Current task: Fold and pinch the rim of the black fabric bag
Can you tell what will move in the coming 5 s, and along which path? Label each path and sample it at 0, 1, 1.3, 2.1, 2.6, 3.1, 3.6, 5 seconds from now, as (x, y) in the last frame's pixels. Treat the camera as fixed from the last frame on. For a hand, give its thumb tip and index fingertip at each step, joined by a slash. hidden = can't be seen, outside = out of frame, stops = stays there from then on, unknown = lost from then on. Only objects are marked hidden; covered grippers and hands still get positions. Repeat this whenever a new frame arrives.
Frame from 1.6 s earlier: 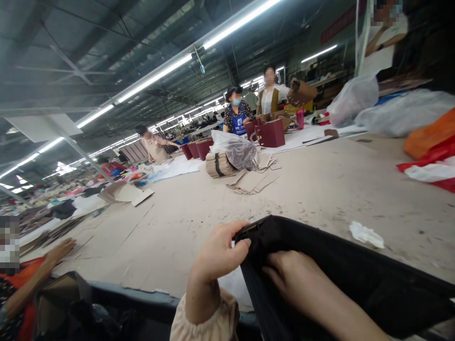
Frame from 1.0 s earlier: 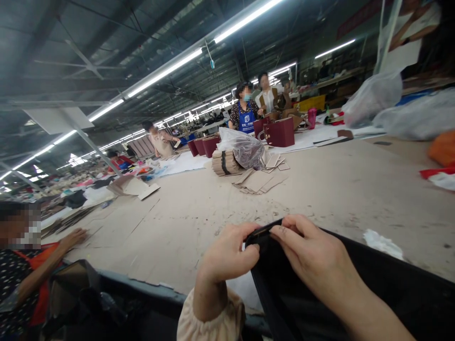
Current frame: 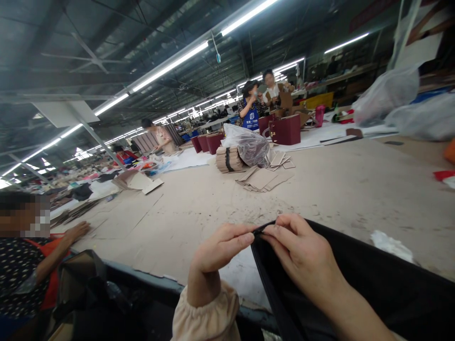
black fabric bag: (346, 289) (348, 289) (350, 290) (348, 288) (351, 290) (354, 293) (359, 294) (350, 293)
left hand: (256, 237)/(270, 231) (257, 239)/(256, 253) (257, 238)/(258, 252) (256, 240)/(261, 253) (266, 238)/(263, 249) (262, 230)/(257, 248) (265, 234)/(265, 244) (276, 229)/(263, 235)
right hand: (271, 235)/(263, 232) (273, 235)/(266, 222) (284, 233)/(272, 224) (280, 228)/(275, 228) (279, 228)/(275, 229) (293, 231)/(289, 211) (291, 227)/(287, 216) (290, 222)/(289, 227)

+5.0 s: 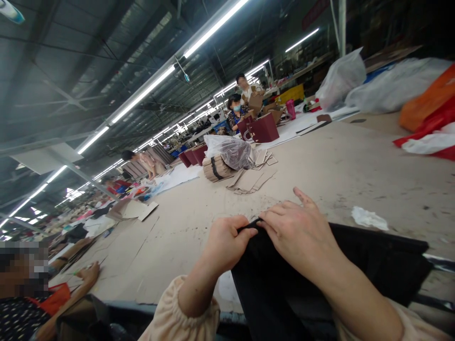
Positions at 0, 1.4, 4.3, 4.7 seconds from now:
black fabric bag: (320, 277) (322, 274) (289, 328) (278, 304)
left hand: (254, 230)/(242, 240) (272, 220)/(266, 227) outside (237, 292)/(214, 254)
right hand: (263, 221)/(264, 226) (309, 224)/(300, 212) (324, 336)/(332, 291) (315, 340)/(319, 273)

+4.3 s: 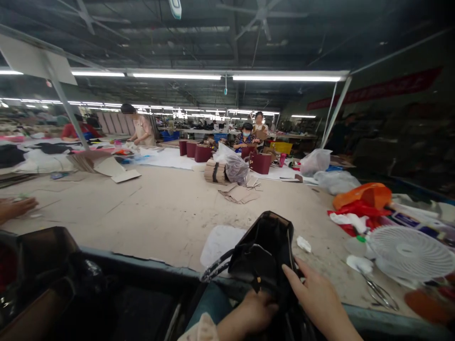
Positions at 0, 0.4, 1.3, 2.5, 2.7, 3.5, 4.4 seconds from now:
black fabric bag: (264, 268) (264, 255) (278, 238) (271, 237) (272, 237) (274, 236) (276, 240)
left hand: (283, 303)/(286, 302) (246, 244)/(233, 224) (251, 237)/(251, 238) (247, 231)/(252, 227) (249, 230)/(252, 225) (249, 227)/(252, 224) (246, 224)/(249, 227)
right hand: (287, 261)/(289, 255) (283, 263)/(287, 246) (258, 227)/(258, 228) (252, 225)/(252, 227) (251, 224)/(253, 227) (252, 223)/(253, 227) (259, 220)/(262, 224)

